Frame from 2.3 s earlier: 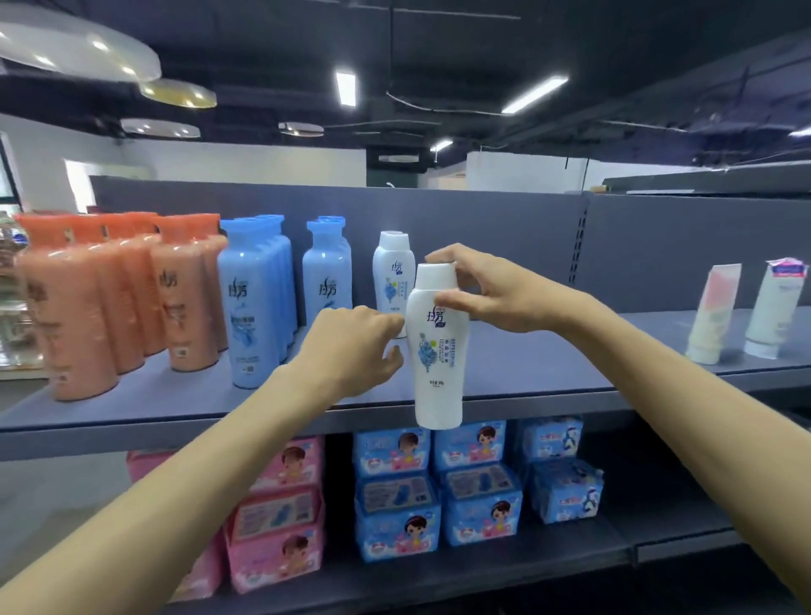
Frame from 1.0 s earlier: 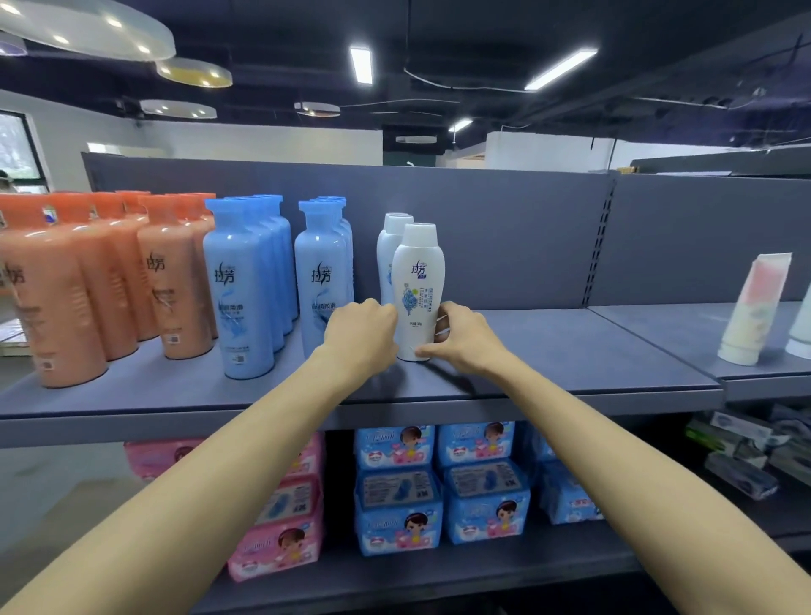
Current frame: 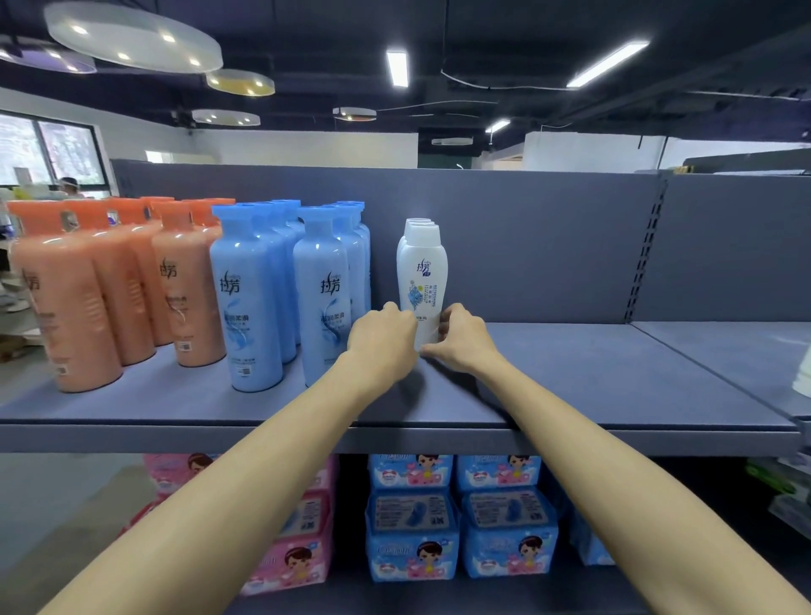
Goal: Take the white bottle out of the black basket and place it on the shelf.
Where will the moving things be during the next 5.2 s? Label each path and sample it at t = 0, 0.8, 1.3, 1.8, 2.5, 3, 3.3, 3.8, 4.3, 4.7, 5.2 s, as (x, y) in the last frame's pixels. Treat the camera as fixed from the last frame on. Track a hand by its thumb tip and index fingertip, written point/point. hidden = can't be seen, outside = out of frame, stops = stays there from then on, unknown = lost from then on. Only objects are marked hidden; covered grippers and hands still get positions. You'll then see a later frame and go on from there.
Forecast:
white bottle with blue flower label: hidden hidden hidden hidden hidden outside outside outside outside outside (442, 606)
blue shampoo bottle: (323, 294) (323, 294) (326, 296) (336, 295) stops
left hand: (403, 338)/(396, 325) (347, 354)/(331, 349) (296, 368)/(278, 360) (286, 371)/(266, 367) (314, 456)/(297, 444) outside outside outside outside outside (400, 576)/(396, 550)
right hand: (421, 350)/(442, 325) (354, 365)/(376, 326) (307, 371)/(348, 348) (309, 369)/(353, 350) (359, 455)/(386, 409) outside/(439, 602) outside outside outside outside (452, 582)/(456, 529)

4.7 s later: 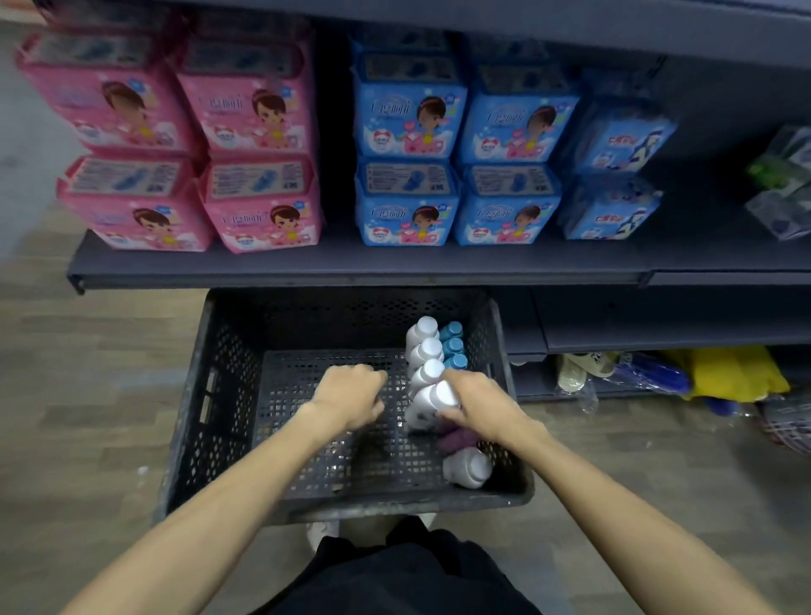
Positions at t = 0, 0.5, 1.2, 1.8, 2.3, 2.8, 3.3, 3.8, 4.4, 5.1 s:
white bottle with blue flower label: (428, 406) (470, 215) outside outside outside outside outside stops
left hand: (382, 395)/(376, 383) (410, 208)/(403, 187) outside outside outside outside outside outside (443, 158)/(438, 139) (413, 363)/(410, 356)
right hand: (440, 408)/(447, 388) (476, 204)/(485, 154) unknown

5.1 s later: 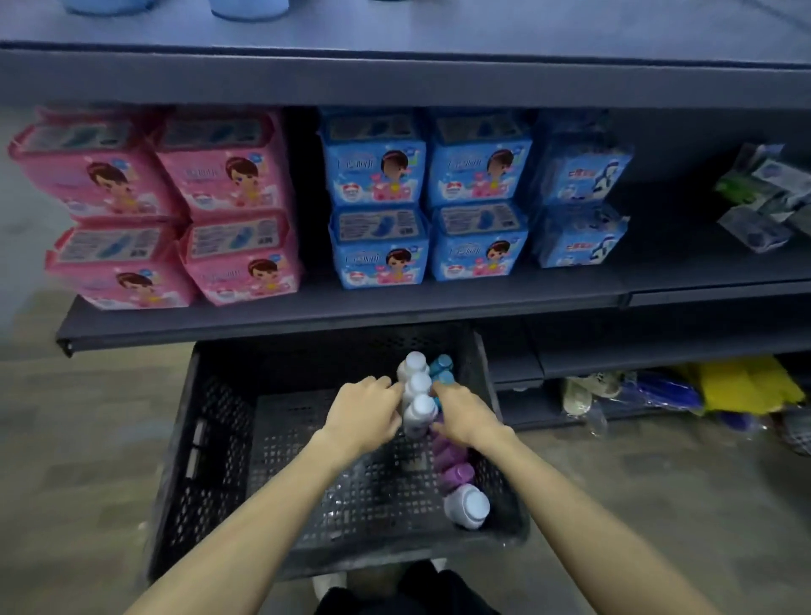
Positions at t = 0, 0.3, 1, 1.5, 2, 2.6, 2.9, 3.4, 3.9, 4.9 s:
white bottle with blue flower label: (418, 416) (418, 416) (416, 425) (415, 396) (416, 342) (426, 217) outside outside outside outside
left hand: (395, 405)/(392, 397) (408, 427)/(402, 417) (387, 446)/(383, 433) (389, 414)/(382, 403) (378, 359)/(373, 344) (386, 260)/(380, 232) (376, 94)/(366, 60) outside outside outside
right hand: (437, 421)/(435, 395) (434, 432)/(423, 405) (431, 435)/(421, 415) (419, 403)/(429, 384) (419, 336)/(421, 294) (430, 193)/(461, 128) outside outside (399, 6)/outside outside

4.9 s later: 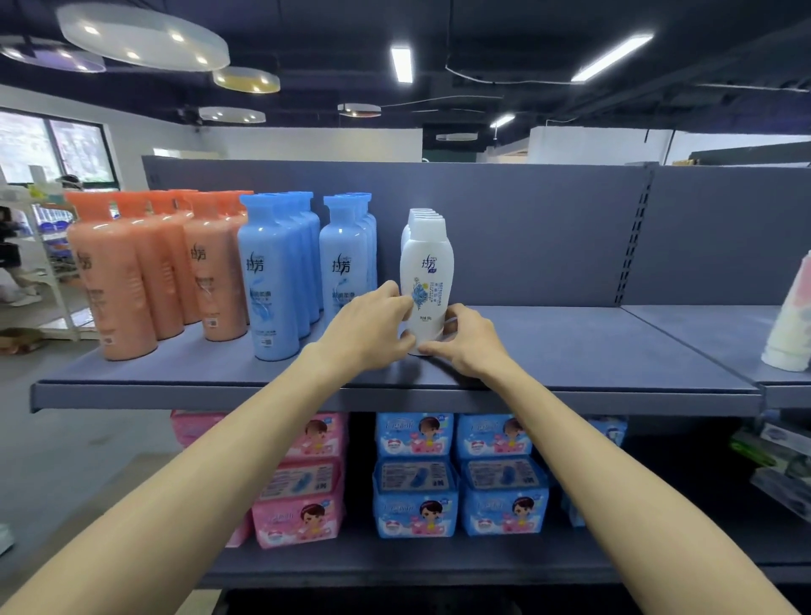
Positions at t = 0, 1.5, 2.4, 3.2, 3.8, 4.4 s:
left hand: (411, 331)/(401, 320) outside outside outside outside outside
right hand: (420, 349)/(437, 321) outside outside outside outside outside/(474, 582)

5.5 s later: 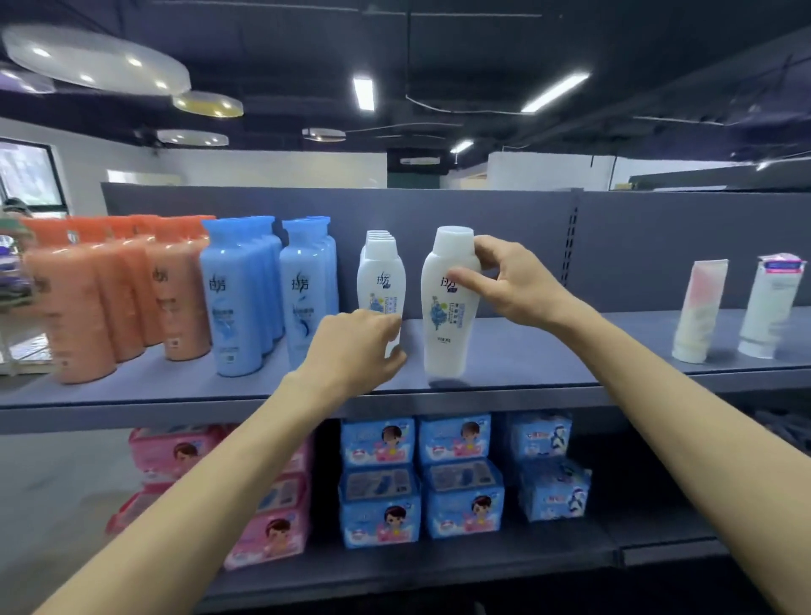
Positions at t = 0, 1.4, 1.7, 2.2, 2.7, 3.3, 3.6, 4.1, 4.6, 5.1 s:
white bottle with blue flower label: (449, 302) (439, 298) (434, 284) (425, 276) stops
left hand: (402, 341)/(390, 332) (427, 352)/(415, 351) (444, 340)/(435, 338) (448, 334)/(443, 333) (436, 329)/(440, 329) (435, 328)/(438, 326) (429, 339)/(426, 339) (383, 359)/(374, 357) (369, 477)/(360, 465) outside
right hand: (451, 273)/(452, 255) (436, 356)/(448, 321) (434, 343)/(441, 314) (429, 321)/(435, 303) (425, 319)/(433, 309) (427, 319)/(446, 303) (443, 324)/(456, 305) (420, 345)/(431, 325) (399, 459)/(408, 443) outside/(424, 602)

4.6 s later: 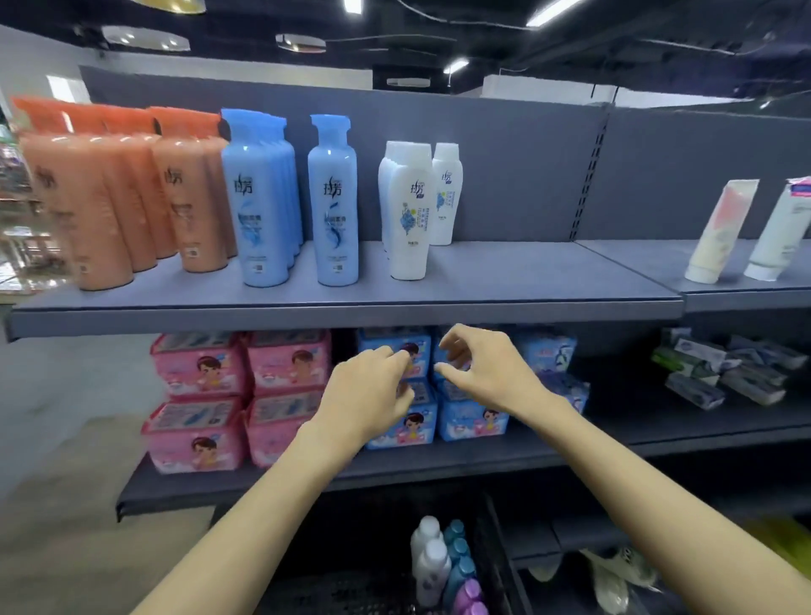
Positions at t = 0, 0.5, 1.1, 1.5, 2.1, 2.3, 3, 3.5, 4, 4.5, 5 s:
white bottle with blue flower label: (432, 572) (432, 572) (432, 572) (432, 572) (429, 566) (437, 541) (472, 425) (480, 332) (489, 218) (478, 226) (472, 217)
left hand: (411, 380)/(400, 370) (413, 511)/(404, 507) (417, 580)/(408, 575) (413, 612)/(402, 599) (415, 602)/(406, 593) (424, 569)/(414, 559) (430, 427)/(421, 421) (438, 328)/(428, 330) (449, 239)/(435, 235) (447, 256)/(435, 255) (465, 264)/(455, 260)
right hand: (436, 365)/(444, 352) (440, 503)/(447, 489) (455, 574)/(442, 534) (445, 556)/(432, 534) (433, 565)/(440, 533) (439, 541)/(449, 508) (467, 408)/(483, 379) (481, 304)/(489, 272) (487, 174)/(496, 140) (470, 252)/(485, 227) (466, 271)/(474, 250)

